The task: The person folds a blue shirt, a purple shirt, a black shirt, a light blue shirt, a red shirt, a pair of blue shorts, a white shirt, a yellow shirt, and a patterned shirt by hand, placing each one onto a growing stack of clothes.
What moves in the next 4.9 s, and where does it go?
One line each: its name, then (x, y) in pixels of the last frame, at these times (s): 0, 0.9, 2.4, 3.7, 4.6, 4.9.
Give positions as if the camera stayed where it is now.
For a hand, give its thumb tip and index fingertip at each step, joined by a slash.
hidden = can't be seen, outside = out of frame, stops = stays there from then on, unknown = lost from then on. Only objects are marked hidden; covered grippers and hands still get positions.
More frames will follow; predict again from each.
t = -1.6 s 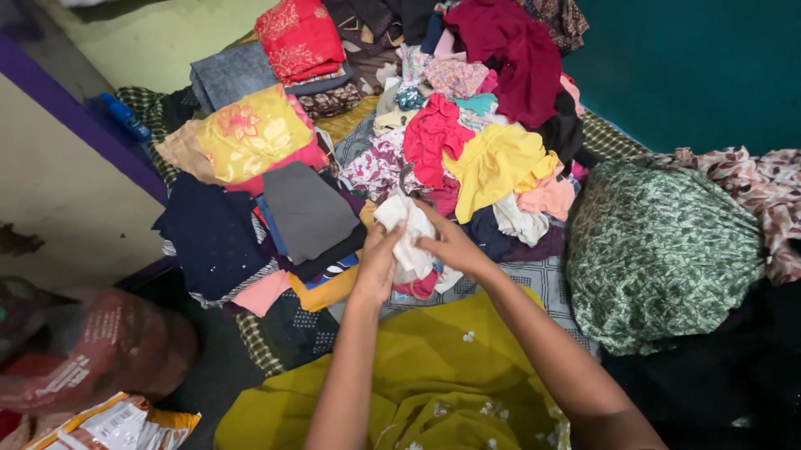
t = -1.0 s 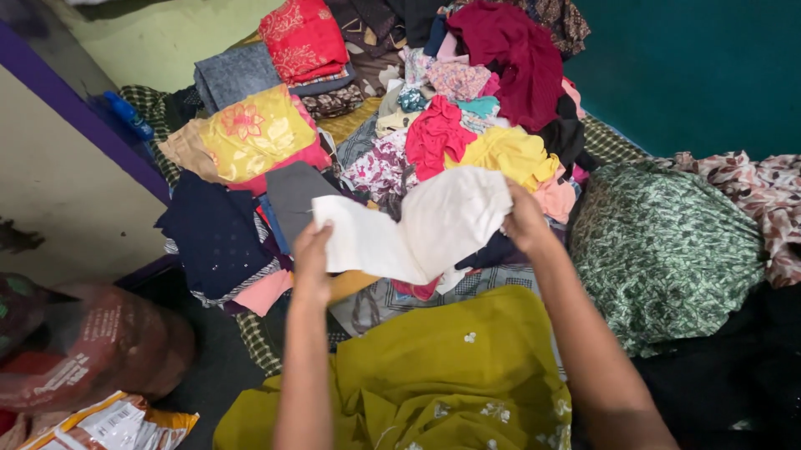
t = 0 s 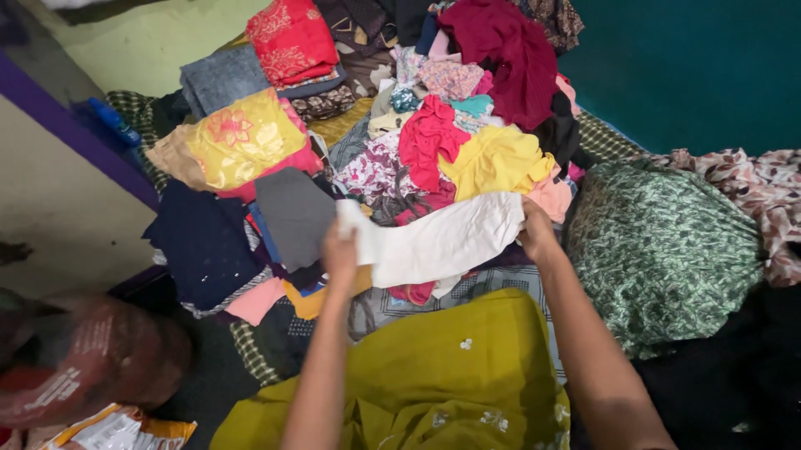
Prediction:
small white leggings: (428, 244) (409, 254) (273, 193) (297, 213) stops
bright pink-red shirt: (429, 138) (429, 138) (429, 138) (486, 156) (495, 190) (459, 190)
left hand: (355, 227)/(348, 214) (386, 265)/(368, 250) (298, 205)/(283, 182) (448, 161)/(436, 115) (419, 200)/(414, 180) (408, 141)/(406, 133)
right hand: (521, 204)/(507, 197) (432, 249)/(440, 236) (310, 224)/(306, 196) (501, 121)/(492, 126) (558, 141)/(538, 132) (507, 126)/(505, 126)

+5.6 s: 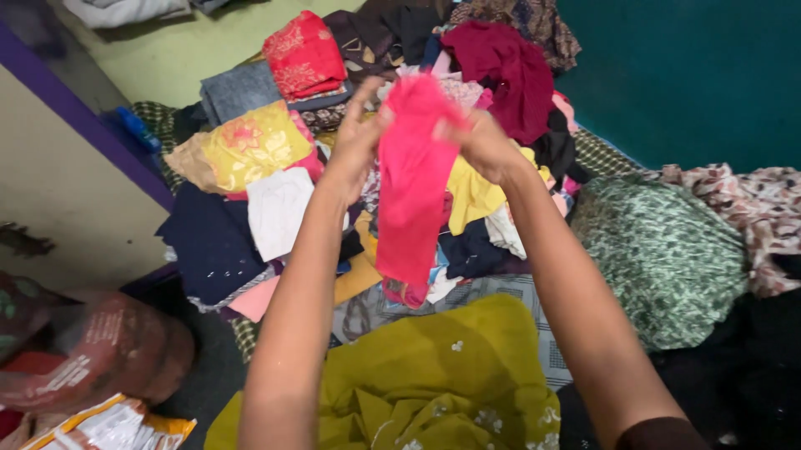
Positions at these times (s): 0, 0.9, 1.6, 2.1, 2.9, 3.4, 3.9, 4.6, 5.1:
bright pink-red shirt: (414, 175) (253, 219) (181, 245) (215, 242) (210, 252) stops
yellow embroidered top: (474, 194) (474, 194) (474, 194) (474, 194) (477, 184) (463, 205) (430, 250) (450, 182) (385, 211)
left hand: (392, 122)/(386, 94) (234, 190)/(213, 178) (182, 266)/(177, 248) (227, 257)/(211, 241) (304, 230)/(308, 215) (415, 207)/(406, 194) (406, 232)/(405, 219) (404, 149)/(410, 170) (383, 109)/(387, 116)
right hand: (435, 129)/(426, 106) (270, 186)/(269, 168) (229, 264)/(214, 255) (224, 279)/(217, 249) (466, 193)/(473, 172) (419, 275)/(419, 273) (436, 235)/(439, 225) (497, 90)/(489, 93) (412, 177)/(419, 187)

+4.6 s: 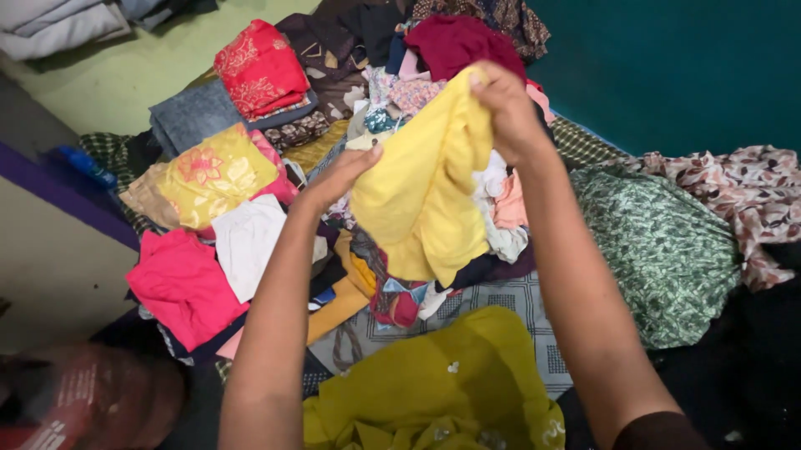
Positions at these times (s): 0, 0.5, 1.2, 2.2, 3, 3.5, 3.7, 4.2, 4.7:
yellow embroidered top: (429, 185) (362, 224) (366, 187) (368, 204) (375, 226) (332, 200) (250, 176) (218, 168) (209, 188)
left hand: (378, 150)/(388, 170) (352, 109)/(357, 116) (324, 108)/(245, 71) (340, 144)/(315, 137) (401, 196)/(384, 153) (313, 223)/(309, 199) (215, 191)/(205, 163) (183, 164)/(168, 126) (231, 198)/(217, 179)
right hand: (470, 81)/(462, 84) (389, 179)/(398, 188) (410, 117)/(411, 101) (398, 128)/(389, 114) (385, 150)/(382, 136) (365, 110)/(358, 105) (317, 105)/(303, 103) (282, 144)/(303, 121) (237, 201)/(236, 175)

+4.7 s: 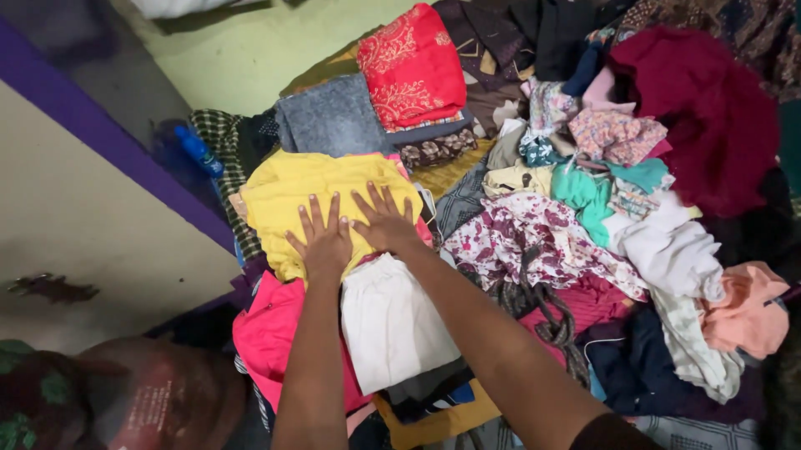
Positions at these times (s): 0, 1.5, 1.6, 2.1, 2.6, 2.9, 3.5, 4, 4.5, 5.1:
yellow embroidered top: (325, 206) (401, 246) stops
white and purple floral shirt: hidden (639, 224) (654, 227) (635, 241) (786, 314) (767, 286) (721, 309) (744, 321) (703, 336) (629, 372)
left hand: (345, 219)/(334, 194) (572, 244)/(577, 218) (590, 229)/(584, 202) (607, 178)/(608, 169) (578, 237)/(550, 165) (794, 316)/(695, 218) (692, 209)/(659, 189) (756, 201)/(746, 196) (669, 356)/(636, 300) (591, 332)/(568, 290)
right hand: (351, 223)/(353, 191) (757, 170)/(732, 151) outside/(788, 166) (733, 232)/(720, 210) outside outside outside outside outside/(769, 209) (627, 329)/(618, 282)

